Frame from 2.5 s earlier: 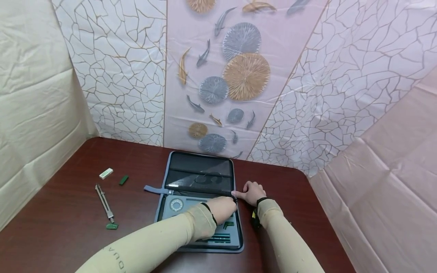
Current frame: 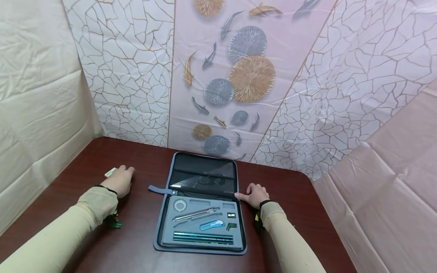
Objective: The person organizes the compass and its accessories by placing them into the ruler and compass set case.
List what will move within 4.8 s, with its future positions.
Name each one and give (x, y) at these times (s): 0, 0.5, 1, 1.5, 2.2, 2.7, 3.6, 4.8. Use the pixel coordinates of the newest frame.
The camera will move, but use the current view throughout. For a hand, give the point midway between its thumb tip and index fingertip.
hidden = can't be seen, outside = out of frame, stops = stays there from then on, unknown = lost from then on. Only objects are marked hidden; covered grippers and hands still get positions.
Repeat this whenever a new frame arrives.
small green lead box: hidden (132, 178) hidden hidden hidden (196, 198) hidden (195, 202)

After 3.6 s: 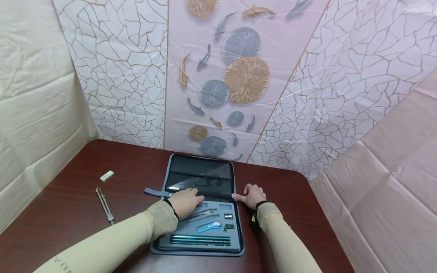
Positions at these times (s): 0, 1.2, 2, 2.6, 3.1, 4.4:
left hand: (203, 203) (160, 195) (128, 222) (124, 224) (128, 223) (165, 204)

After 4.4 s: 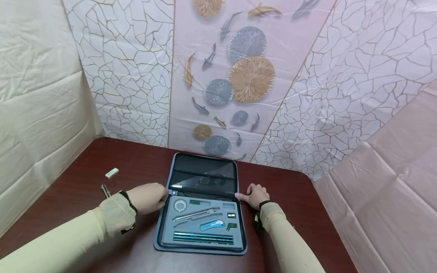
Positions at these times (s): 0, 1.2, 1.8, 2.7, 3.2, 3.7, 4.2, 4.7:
left hand: (169, 202) (191, 184) (202, 181) (212, 200) (208, 211) (205, 213) (190, 191) (140, 172)

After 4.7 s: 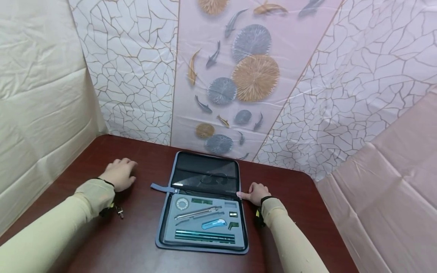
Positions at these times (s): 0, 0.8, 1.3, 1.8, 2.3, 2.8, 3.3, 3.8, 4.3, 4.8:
white eraser: hidden hidden hidden (128, 168) (212, 190) (231, 204) (234, 205) (234, 205) stops
left hand: (143, 170) (124, 171) (124, 169) (134, 169) (215, 188) (234, 203) (235, 206) (231, 211) (228, 210) (187, 190)

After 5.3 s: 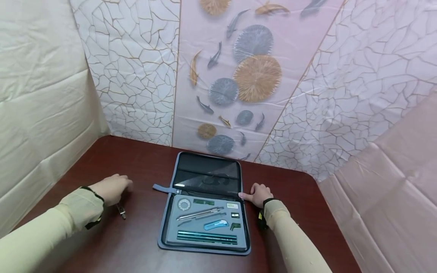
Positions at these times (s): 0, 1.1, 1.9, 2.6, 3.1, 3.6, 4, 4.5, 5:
silver metal compass: (120, 209) (130, 198) (130, 197) (188, 180) (214, 213) (214, 215) stops
left hand: (131, 191) (125, 197) (126, 195) (184, 183) (211, 211) (211, 215) (209, 216) (211, 217) (209, 220)

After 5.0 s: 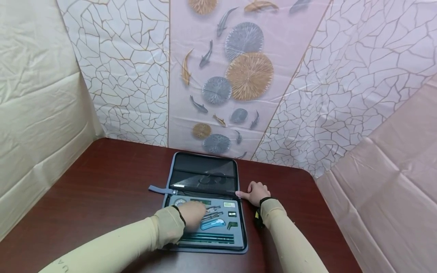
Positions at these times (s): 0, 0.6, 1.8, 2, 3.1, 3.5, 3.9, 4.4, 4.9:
silver metal compass: (208, 217) (205, 218) (199, 221) (199, 221) (199, 219) (199, 218) stops
left hand: (205, 220) (204, 217) (190, 210) (191, 210) (190, 210) (190, 208) (190, 206) (172, 191) (173, 189)

